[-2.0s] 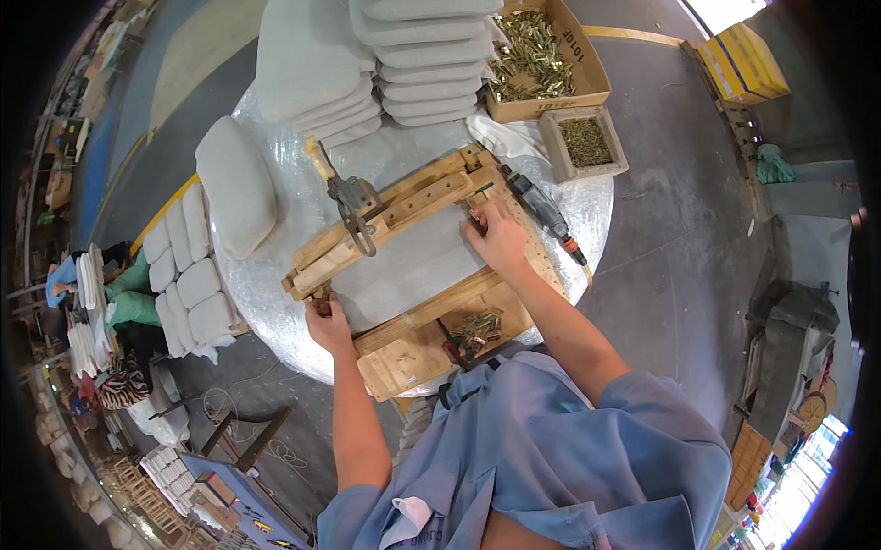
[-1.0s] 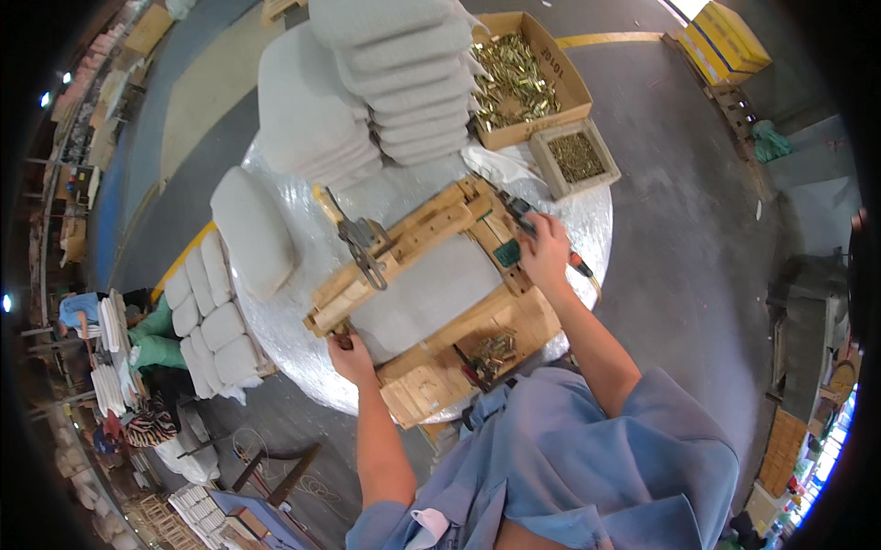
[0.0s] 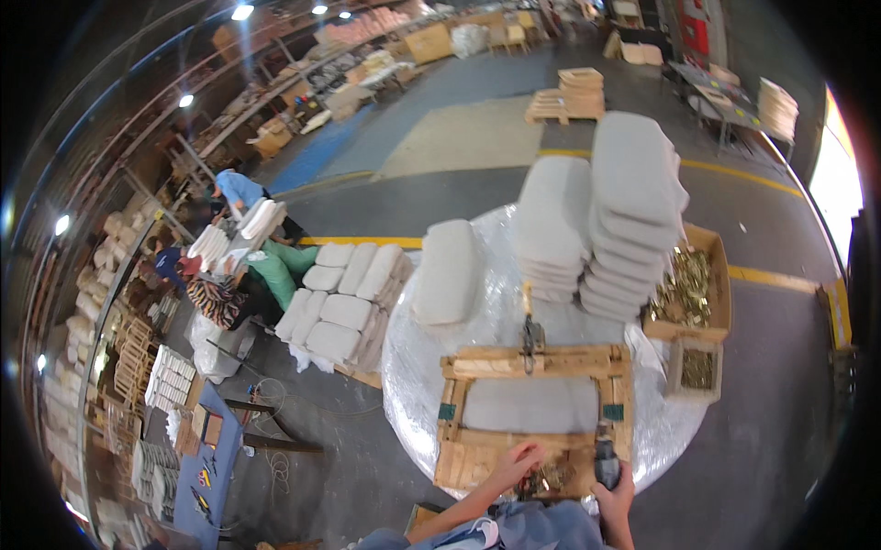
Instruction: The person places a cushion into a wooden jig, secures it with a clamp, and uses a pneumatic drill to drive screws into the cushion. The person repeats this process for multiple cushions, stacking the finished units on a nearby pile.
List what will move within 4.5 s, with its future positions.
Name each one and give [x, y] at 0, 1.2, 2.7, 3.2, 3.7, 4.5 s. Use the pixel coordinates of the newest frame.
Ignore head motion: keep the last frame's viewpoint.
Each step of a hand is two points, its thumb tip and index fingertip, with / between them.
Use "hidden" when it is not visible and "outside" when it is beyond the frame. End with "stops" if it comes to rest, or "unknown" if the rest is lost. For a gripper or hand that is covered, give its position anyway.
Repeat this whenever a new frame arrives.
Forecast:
pneumatic drill: [607, 465] [619, 458] [678, 458] [628, 488] [619, 489] [621, 491]
left hand: [539, 452]/[539, 451] [578, 467]/[571, 471] [561, 395]/[580, 410] [533, 416]/[536, 433] [515, 412]/[551, 415] [532, 433]/[545, 435]
right hand: [595, 482]/[613, 462] [603, 454]/[624, 433] [669, 453]/[691, 433] [612, 487]/[635, 463] [596, 487]/[623, 463] [596, 487]/[624, 464]

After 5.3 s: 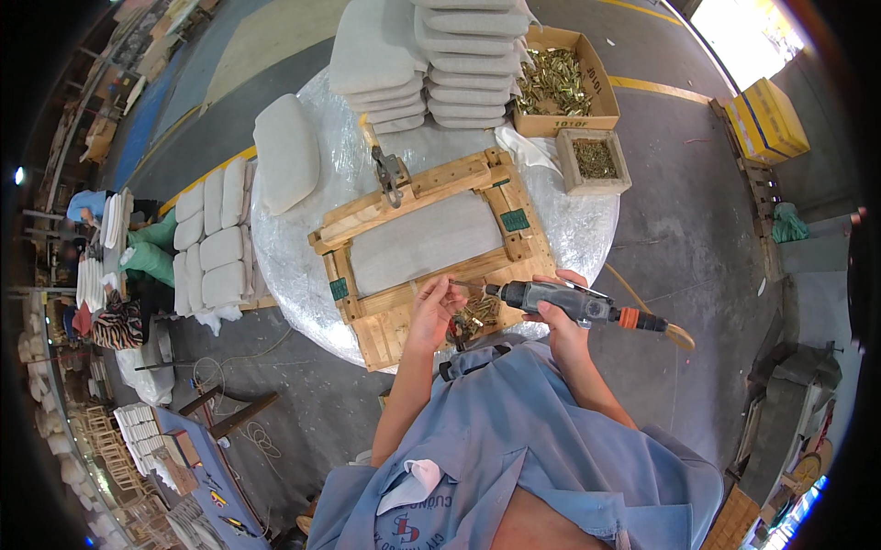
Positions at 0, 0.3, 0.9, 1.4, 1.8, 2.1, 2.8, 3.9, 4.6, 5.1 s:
pneumatic drill: [567, 301] [567, 303] [566, 303] [561, 307] [554, 305] [559, 295] [584, 271] [583, 249] [582, 239] [561, 217]
left hand: [442, 280]/[451, 277] [431, 277]/[438, 277] [437, 278]/[446, 273] [439, 268]/[446, 264] [437, 266]/[444, 263] [437, 262]/[445, 259] [442, 272]/[464, 261] [454, 230]/[466, 231] [465, 234]/[473, 241] [473, 229]/[478, 207]
right hand: [539, 303]/[557, 272] [538, 305]/[555, 274] [539, 305]/[557, 274] [531, 309]/[554, 279] [520, 315]/[544, 278] [523, 305]/[546, 269] [555, 273]/[578, 245] [558, 250]/[575, 221] [546, 237]/[568, 210] [527, 211]/[548, 186]

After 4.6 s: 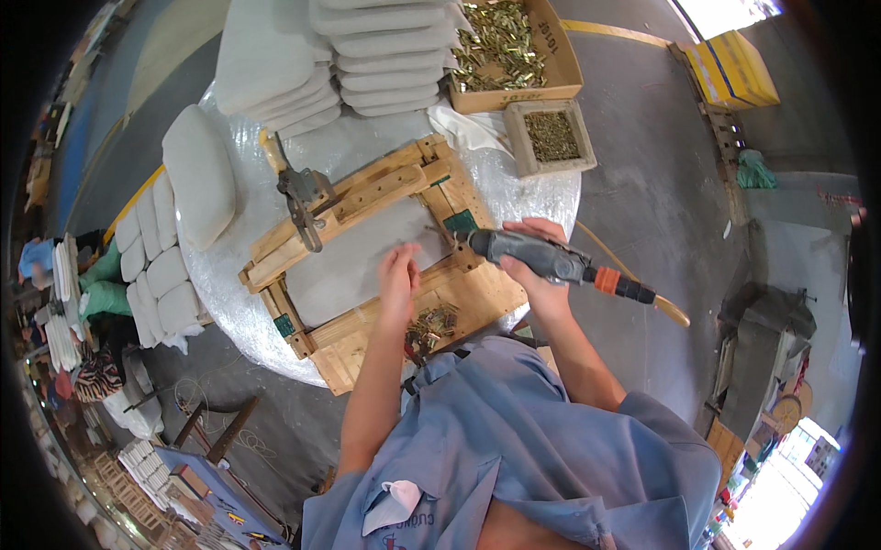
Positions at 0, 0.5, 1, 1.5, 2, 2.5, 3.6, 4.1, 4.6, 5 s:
pneumatic drill: [544, 258] [518, 235] [517, 232] [493, 223] [444, 166] [464, 207] [493, 425] [445, 431] [440, 420] [444, 413]
left hand: [405, 245]/[416, 248] [414, 231]/[417, 204] [419, 229]/[419, 202] [422, 228]/[420, 203] [427, 230]/[423, 219] [405, 238]/[405, 221] [385, 316]/[405, 321] [346, 330]/[355, 335] [344, 304]/[353, 317] [351, 300]/[359, 318]
right hand: [500, 261]/[525, 222] [475, 233]/[499, 198] [471, 230]/[494, 193] [451, 223]/[469, 187] [418, 203]/[427, 159] [444, 228]/[456, 191] [459, 421]/[493, 396] [414, 429]/[446, 404] [408, 415]/[441, 393] [411, 409]/[444, 386]

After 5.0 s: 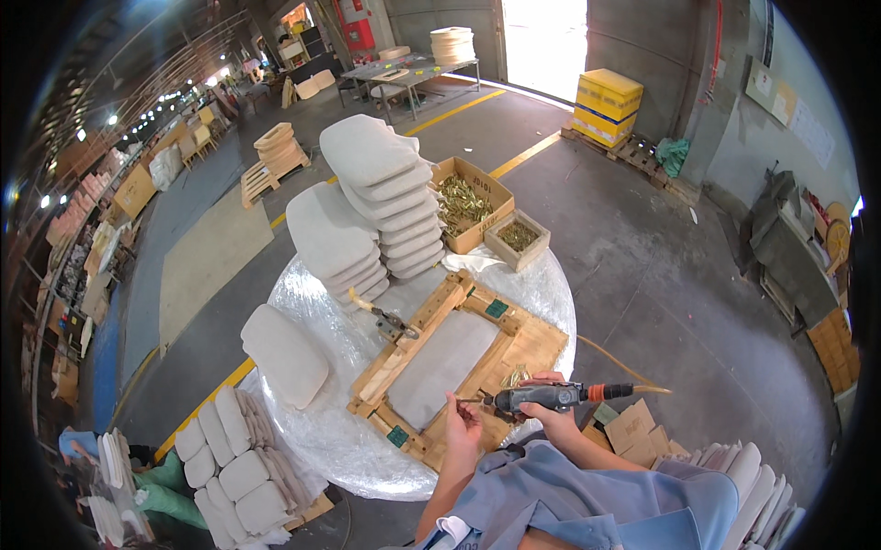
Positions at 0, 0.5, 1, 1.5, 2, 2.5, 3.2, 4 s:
pneumatic drill: [548, 397] [551, 373] [512, 278] [502, 273] [506, 277] [479, 252] [509, 342] [523, 382]
left hand: [446, 392]/[457, 402] [458, 378]/[469, 383] [406, 378]/[417, 383] [409, 377]/[419, 383] [409, 377]/[420, 383] [409, 376]/[420, 383] [392, 409]/[414, 387] [428, 415]/[447, 408]
right hand: [523, 406]/[536, 379] [523, 382]/[538, 352] [490, 295]/[495, 268] [481, 292]/[485, 266] [484, 294]/[489, 268] [465, 277]/[470, 261] [491, 357]/[493, 325] [504, 396]/[506, 361]

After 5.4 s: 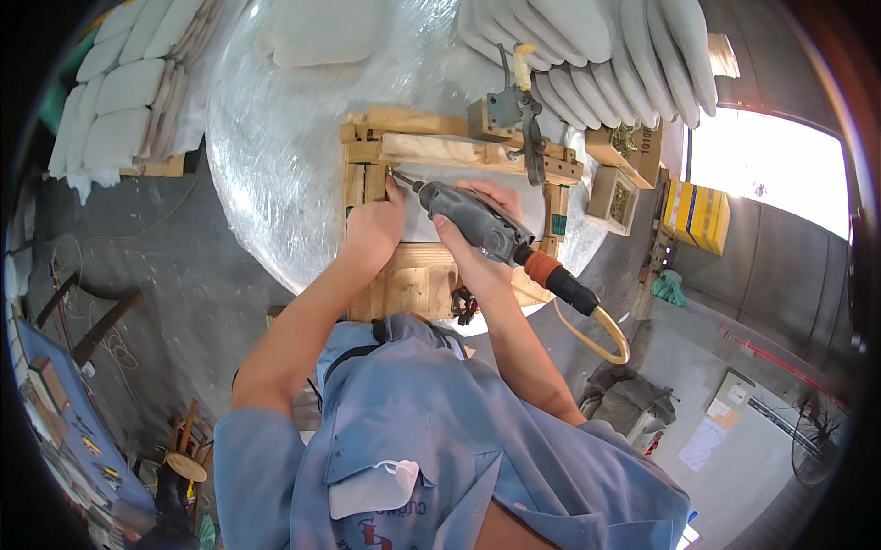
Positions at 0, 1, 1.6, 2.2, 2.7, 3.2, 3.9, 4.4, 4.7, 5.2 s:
pneumatic drill: [485, 227] [524, 305] [526, 355] [540, 346] [538, 338] [542, 341] [514, 285] [477, 241] [467, 239] [457, 162]
left hand: [389, 213]/[384, 179] [315, 216]/[345, 207] [336, 217]/[378, 200] [378, 253]/[399, 253] [381, 240]/[388, 242] [388, 228]/[393, 236] [399, 239]/[394, 237] [388, 203]/[341, 180] stops
right hand: [440, 220]/[474, 184] [485, 290]/[518, 254] [487, 338]/[523, 298] [507, 330]/[533, 292] [507, 321]/[538, 284] [508, 322]/[539, 287] [463, 260]/[503, 229] [431, 221]/[461, 187] [424, 219]/[451, 184] [413, 172]/[431, 138]

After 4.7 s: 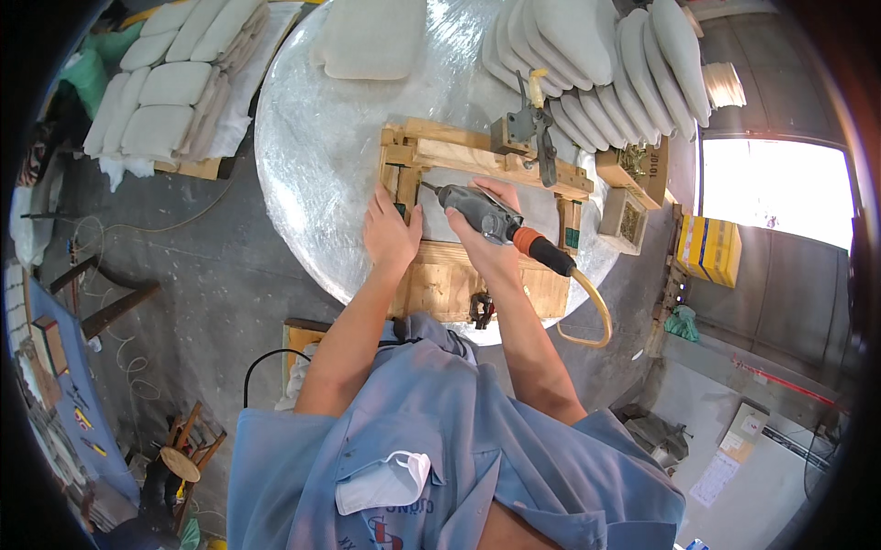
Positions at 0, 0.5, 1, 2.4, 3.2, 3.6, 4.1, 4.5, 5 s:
pneumatic drill: [490, 219] [482, 152] [514, 224] [581, 233] [590, 242] stops
yellow-handled toggle clamp: [529, 125] [529, 125] [529, 125] [529, 125] [509, 125] [515, 121] [542, 121] [549, 129] [549, 129]
red-handled toggle clamp: [482, 307] [482, 307] [482, 307] [482, 307] [482, 307] [482, 307] [482, 307] [482, 307] [482, 274]
right hand: [452, 211]/[476, 182] [445, 170]/[461, 144] [477, 218]/[501, 191] [594, 250]/[581, 241] [500, 67]/[512, 72] [517, 60]/[518, 69] [549, 57]/[543, 73] [505, 240]/[497, 240] [480, 254]/[484, 250]

